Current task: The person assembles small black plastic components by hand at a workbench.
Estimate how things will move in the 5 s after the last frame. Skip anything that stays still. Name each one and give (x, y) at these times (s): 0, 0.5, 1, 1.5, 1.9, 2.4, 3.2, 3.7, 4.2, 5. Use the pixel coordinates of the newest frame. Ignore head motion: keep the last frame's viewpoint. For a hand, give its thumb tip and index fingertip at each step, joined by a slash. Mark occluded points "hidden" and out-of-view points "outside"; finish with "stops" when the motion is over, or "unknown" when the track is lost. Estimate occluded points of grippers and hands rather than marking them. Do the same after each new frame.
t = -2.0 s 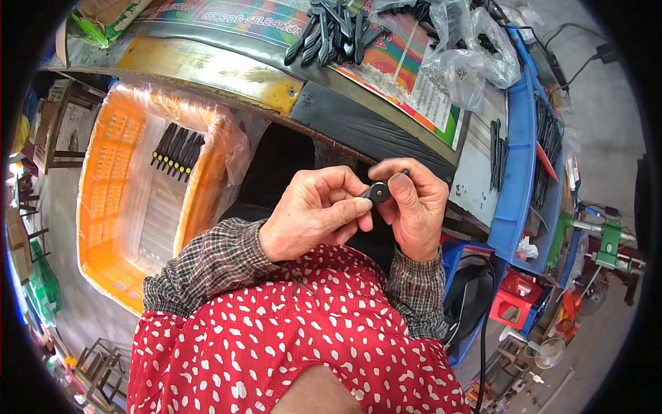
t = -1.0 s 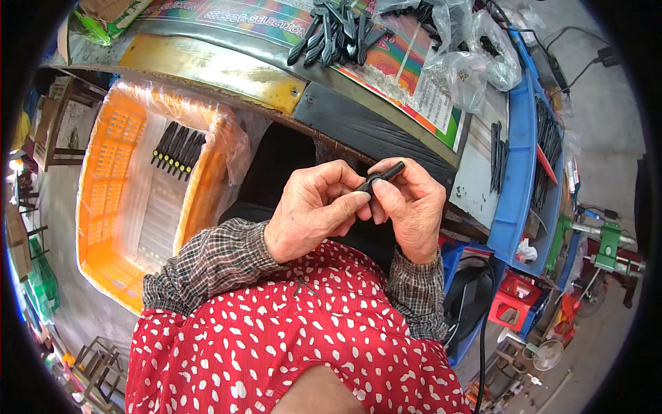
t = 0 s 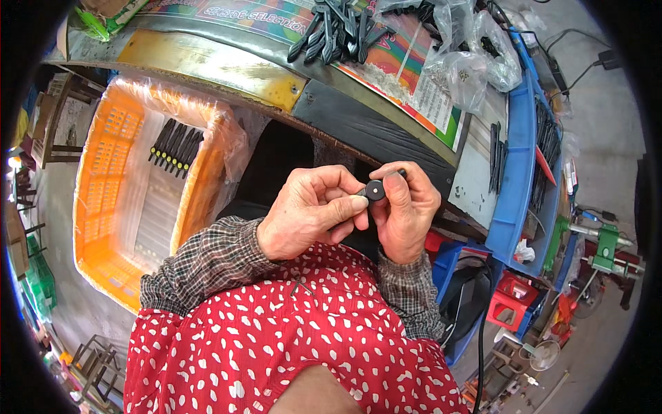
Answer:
black plastic hinged arm assembly: (373, 189) (373, 184) (372, 181) (373, 183) (381, 169) (379, 140) (376, 124) (376, 122) (386, 143) (393, 157)
small black knob with yellow-green center: hidden hidden hidden hidden hidden hidden (480, 43) (483, 70) (406, 154) (402, 168)
left hand: (363, 200)/(364, 201) (362, 197)/(364, 196) (361, 193)/(360, 193) (362, 197)/(363, 175) (356, 192)/(376, 164) (362, 159)/(371, 134) (359, 139)/(370, 119) (359, 140)/(369, 125) (368, 156)/(378, 141) (377, 172)/(386, 158)
right hand: (391, 172)/(378, 174) (382, 177)/(376, 167) (383, 175)/(377, 164) (389, 171)/(384, 167) (391, 163)/(390, 163) (508, 71)/(505, 70) (479, 50)/(483, 50) (487, 74)/(488, 68) (397, 164)/(408, 139) (391, 183)/(406, 156)

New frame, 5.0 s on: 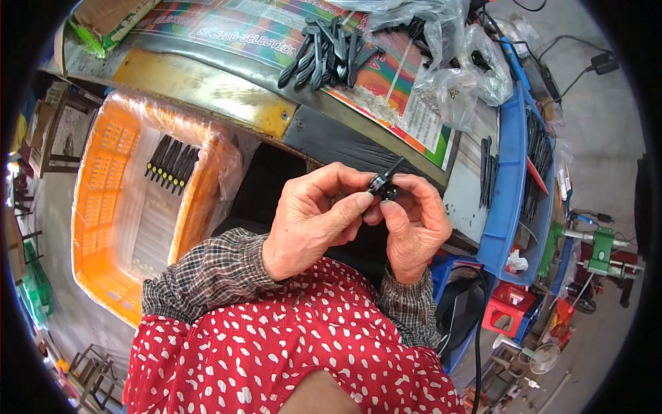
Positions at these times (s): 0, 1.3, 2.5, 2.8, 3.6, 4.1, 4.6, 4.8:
right hand: (378, 207)/(393, 181) (378, 201)/(395, 184) (374, 196)/(391, 179) (372, 195)/(392, 177) (372, 187)/(382, 186) (383, 192)/(397, 179) (366, 197)/(390, 183) (370, 192)/(388, 183)

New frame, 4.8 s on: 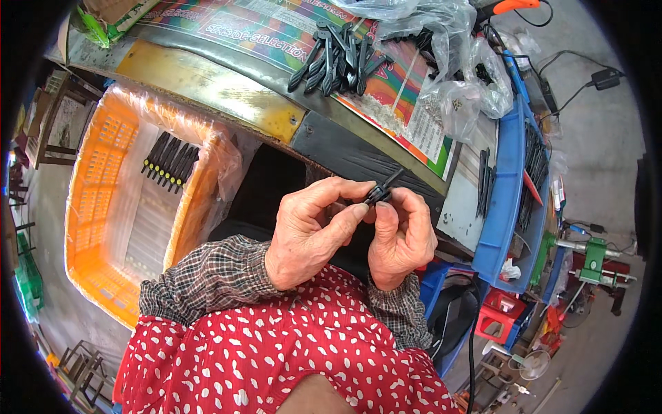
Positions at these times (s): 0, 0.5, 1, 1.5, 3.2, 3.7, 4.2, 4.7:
right hand: (376, 200)/(393, 192) (376, 196)/(390, 189) (368, 204)/(385, 189) (367, 199)/(389, 184) (368, 200)/(392, 185) (366, 195)/(389, 185) (366, 201)/(397, 190) (365, 209)/(391, 188)

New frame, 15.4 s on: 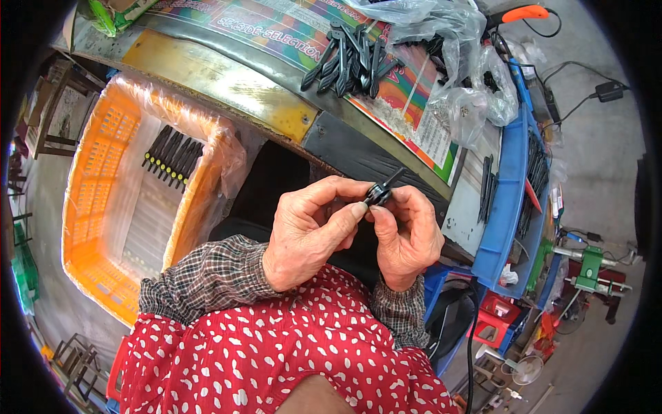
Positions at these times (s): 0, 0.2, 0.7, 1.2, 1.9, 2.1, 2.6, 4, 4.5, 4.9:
black plastic hinged arm assembly: (378, 191) (377, 191) (380, 191) (379, 192) (385, 217) (383, 214) (378, 203) (376, 198) stops
small black knob with yellow-green center: (383, 198) (382, 196) (387, 198) (384, 198) (384, 224) (384, 220) (382, 209) (380, 205) stops
left hand: (360, 210)/(372, 190) (359, 209)/(371, 192) (363, 209)/(374, 192) (362, 208)/(373, 191) (352, 225)/(376, 207) (352, 226)/(372, 208) (355, 219)/(369, 202) (357, 213)/(369, 195) stops
right hand: (370, 206)/(396, 189) (370, 201)/(396, 188) (372, 199)/(400, 190) (371, 206)/(398, 190) (383, 222)/(434, 190) (376, 220)/(420, 198) (371, 218)/(398, 202) (367, 217)/(413, 160) (392, 200)/(433, 154) (376, 209)/(422, 160)

